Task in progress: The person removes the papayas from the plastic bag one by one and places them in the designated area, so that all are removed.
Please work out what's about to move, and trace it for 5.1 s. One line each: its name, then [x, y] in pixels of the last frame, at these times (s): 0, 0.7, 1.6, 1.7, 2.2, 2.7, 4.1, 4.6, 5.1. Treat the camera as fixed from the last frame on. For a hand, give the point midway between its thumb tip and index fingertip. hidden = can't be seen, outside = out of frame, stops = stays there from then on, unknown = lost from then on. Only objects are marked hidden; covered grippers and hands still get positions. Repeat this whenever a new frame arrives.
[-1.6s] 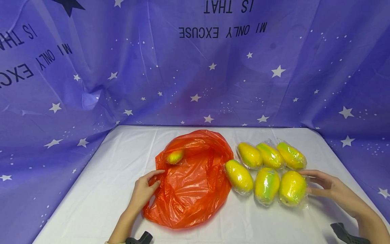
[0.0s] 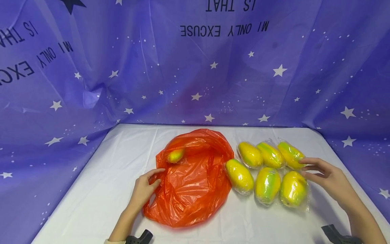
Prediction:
right hand: [302, 168] [267, 161] [220, 169] [214, 169] [193, 167] [188, 161] [177, 157] stops

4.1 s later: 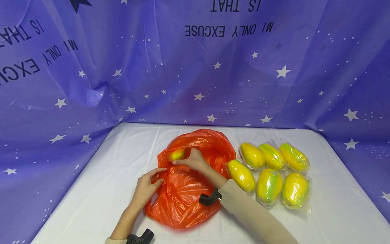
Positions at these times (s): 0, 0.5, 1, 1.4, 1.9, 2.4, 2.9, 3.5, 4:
yellow papaya in clear wrap: [178, 155] [177, 157] [178, 158] [179, 161] [181, 164] [186, 164] [195, 165] [212, 166] [227, 163]
right hand: [179, 156] [181, 157] [183, 156] [184, 159] [186, 163] [191, 164] [201, 166] [219, 167] [235, 165]

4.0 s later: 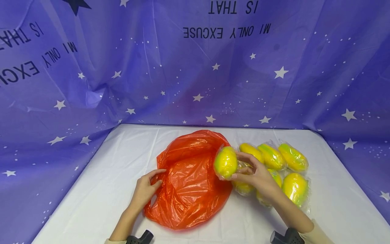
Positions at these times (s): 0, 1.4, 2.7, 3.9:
yellow papaya in clear wrap: [225, 163] [290, 156] [323, 166] [323, 175]
right hand: [234, 165] [301, 160] [334, 172] [337, 180]

